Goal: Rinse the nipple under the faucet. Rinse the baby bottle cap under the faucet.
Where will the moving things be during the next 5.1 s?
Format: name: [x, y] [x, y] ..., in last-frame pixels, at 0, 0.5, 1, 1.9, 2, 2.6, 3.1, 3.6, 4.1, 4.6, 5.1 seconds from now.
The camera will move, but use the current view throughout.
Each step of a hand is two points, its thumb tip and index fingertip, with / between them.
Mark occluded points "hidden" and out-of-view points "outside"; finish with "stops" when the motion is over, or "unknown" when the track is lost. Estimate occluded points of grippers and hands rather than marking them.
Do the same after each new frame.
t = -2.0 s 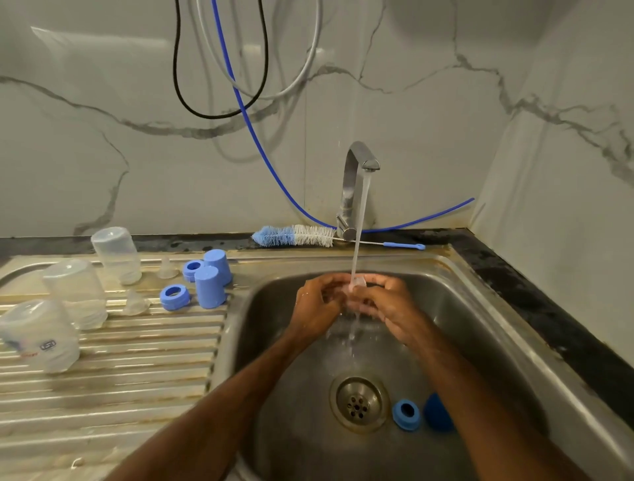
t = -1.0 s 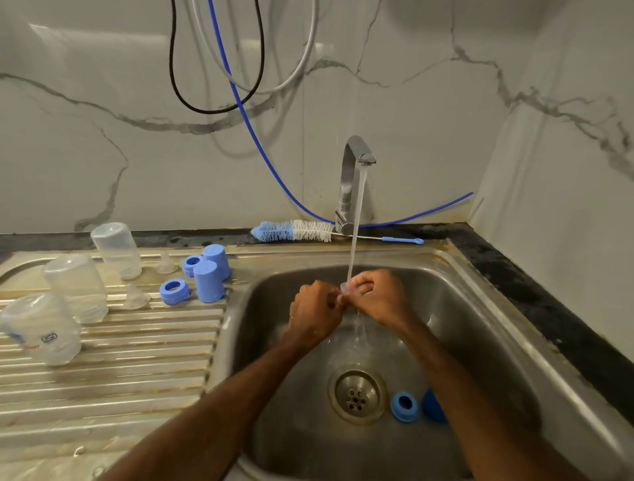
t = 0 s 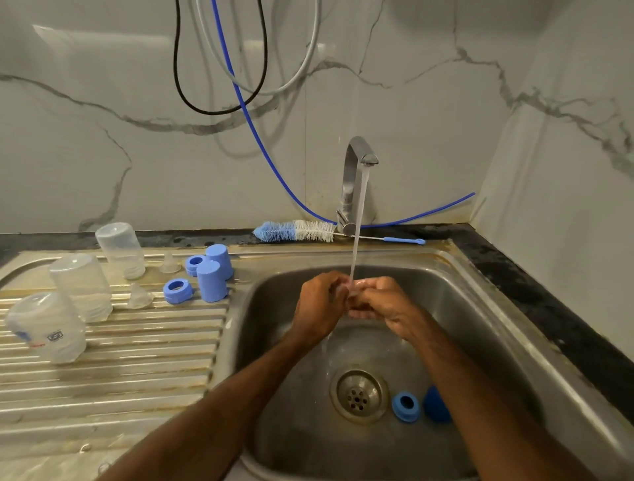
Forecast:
clear silicone bottle nipple: [350, 290] [353, 285] [352, 288] [324, 303] [296, 292] hidden hidden [118, 330] stops
turquoise bottle collar ring: [406, 407] [406, 407] [406, 407] [406, 407] [406, 407] [406, 407] [406, 407] [406, 407] [408, 406] [355, 322] [352, 286]
left hand: [346, 286]/[352, 285] [325, 290]/[332, 280] [345, 258]/[337, 208] [264, 314]/[265, 309] [232, 298]/[238, 294] [152, 273]/[153, 264] [186, 276]/[189, 271] [330, 331]/[327, 314] [326, 341]/[323, 325] [324, 335]/[321, 323] [323, 301]/[325, 260]
right hand: [346, 299]/[344, 291] [342, 296]/[347, 277] [346, 289]/[347, 279] [312, 317]/[315, 300] [284, 308]/[289, 291] [116, 343]/[126, 331] [177, 333]/[171, 320] [353, 404]/[358, 390] [392, 377]/[387, 369] [353, 332]/[354, 316] [350, 290]/[345, 277]

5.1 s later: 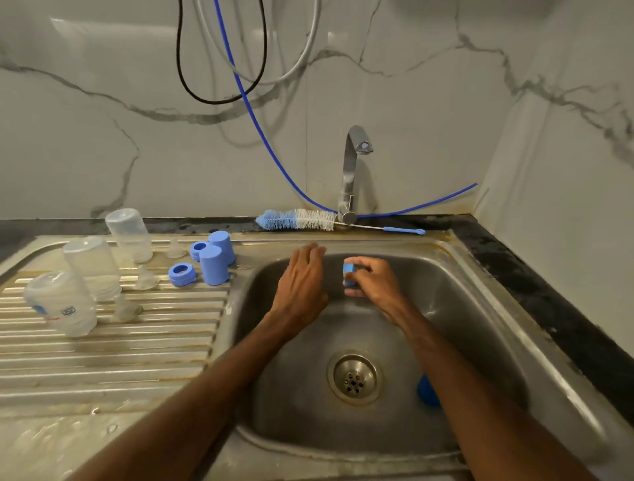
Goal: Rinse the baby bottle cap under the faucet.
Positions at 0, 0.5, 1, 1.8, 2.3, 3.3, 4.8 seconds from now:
left hand: [321, 287]/[323, 248] [335, 228]/[360, 199] [331, 276]/[332, 270] [339, 265]/[347, 282] [344, 284]/[351, 278] [345, 267]/[341, 253] [351, 282]/[350, 282]
right hand: [347, 277]/[343, 265] [343, 278]/[348, 266] [343, 279]/[344, 266] [350, 265]/[340, 284] [345, 277]/[350, 280] [361, 264]/[351, 266] [345, 282]/[352, 269]

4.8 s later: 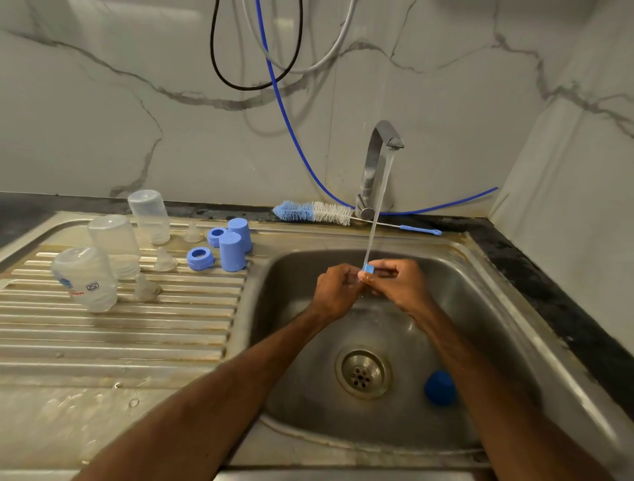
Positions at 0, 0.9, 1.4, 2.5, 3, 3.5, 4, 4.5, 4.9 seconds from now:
turquoise bottle collar ring: [369, 271] [365, 264] [366, 278] [341, 285] [207, 296] [191, 287] stops
dark blue bottle cap: [441, 388] [441, 388] [441, 388] [441, 388] [441, 388] [441, 388] [441, 388] [405, 350] [363, 275]
left hand: [367, 278]/[366, 278] [356, 290]/[354, 269] [355, 259]/[352, 215] [301, 269]/[309, 260] [205, 253]/[207, 254] [211, 246]/[209, 238] [343, 286]/[341, 286] [365, 284]/[367, 275] [346, 220]/[378, 190]
right hand: [361, 277]/[368, 265] [359, 269]/[370, 255] [361, 295]/[366, 272] [334, 297]/[339, 270] [193, 311]/[200, 299] [172, 302]/[190, 282] [397, 363]/[397, 347] [398, 359]/[399, 340] [354, 288]/[366, 266]

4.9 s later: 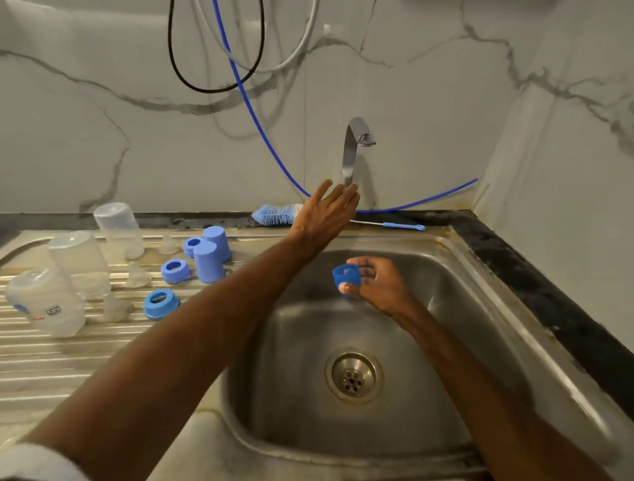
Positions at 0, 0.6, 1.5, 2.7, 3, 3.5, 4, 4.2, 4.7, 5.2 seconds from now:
dark blue bottle cap: [347, 277] [346, 281] [347, 276] [354, 260] [350, 273] stops
left hand: [326, 221]/[357, 189] [319, 275]/[324, 262] [340, 263]/[350, 258] [350, 297]/[341, 280] [351, 287]/[342, 269] [353, 277]/[346, 255] [342, 294]/[341, 279] [332, 287]/[337, 271] [349, 246]/[337, 197] [333, 264]/[339, 253]
right hand: [338, 290]/[350, 267] [336, 297]/[345, 267] [348, 269]/[340, 269] [341, 274]/[357, 249] [348, 272]/[357, 261] [358, 260]/[348, 265] [338, 282]/[349, 254] [339, 283]/[348, 255] [340, 285]/[347, 257] [346, 283]/[356, 257]

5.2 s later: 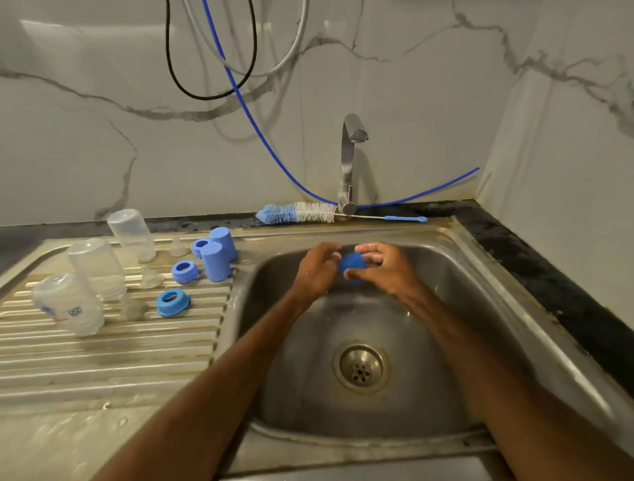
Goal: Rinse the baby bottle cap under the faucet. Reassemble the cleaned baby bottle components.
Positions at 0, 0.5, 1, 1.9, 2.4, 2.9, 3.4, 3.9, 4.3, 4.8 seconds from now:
dark blue bottle cap: [353, 267] [353, 277] [356, 274] [323, 293] [234, 308] [232, 314] [198, 291] [203, 295] stops
left hand: [336, 259]/[341, 249] [340, 284]/[355, 283] [334, 271]/[346, 279] [296, 275]/[304, 268] [180, 280]/[187, 276] [135, 280]/[146, 278] [123, 245]/[140, 235] [149, 211]/[165, 199] [176, 221]/[184, 222] [178, 218]/[188, 215]
right hand: [348, 278]/[357, 252] [343, 286]/[341, 271] [346, 291]/[351, 268] [303, 310]/[312, 277] [199, 292]/[210, 289] [165, 288]/[221, 289] [155, 234]/[166, 239] [187, 220]/[186, 205] [190, 237]/[200, 230] [189, 230]/[199, 226]

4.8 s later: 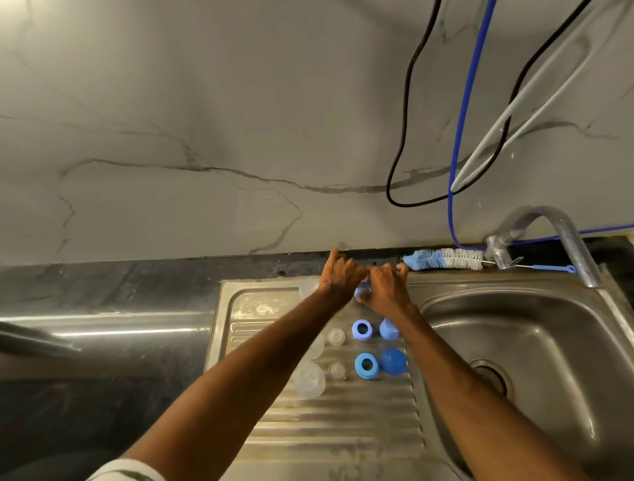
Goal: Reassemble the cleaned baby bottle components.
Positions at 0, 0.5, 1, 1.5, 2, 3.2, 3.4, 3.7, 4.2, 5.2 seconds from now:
clear silicone bottle nipple: hidden [344, 298] [379, 342] [383, 344] [372, 355] [403, 325] [395, 326] [385, 330] [378, 326] [402, 318]
periwinkle bottle collar ring: [363, 292] [381, 297] [394, 350] [396, 350] [390, 352] [384, 321] [379, 320] [370, 327] [362, 324] [392, 314]
left hand: [350, 282]/[354, 275] [340, 291]/[357, 284] [380, 347]/[382, 345] [381, 349]/[375, 356] [383, 374]/[384, 355] [388, 326]/[400, 309] [388, 332]/[391, 310] [376, 336]/[379, 313] [363, 331]/[372, 308] [348, 282]/[341, 268]
right hand: [357, 290]/[363, 283] [382, 295]/[383, 283] [399, 369]/[401, 342] [396, 368]/[405, 340] [382, 376]/[400, 344] [415, 334]/[410, 326] [395, 342]/[397, 324] [385, 343]/[392, 336] [381, 346]/[387, 325] [398, 338]/[409, 311]

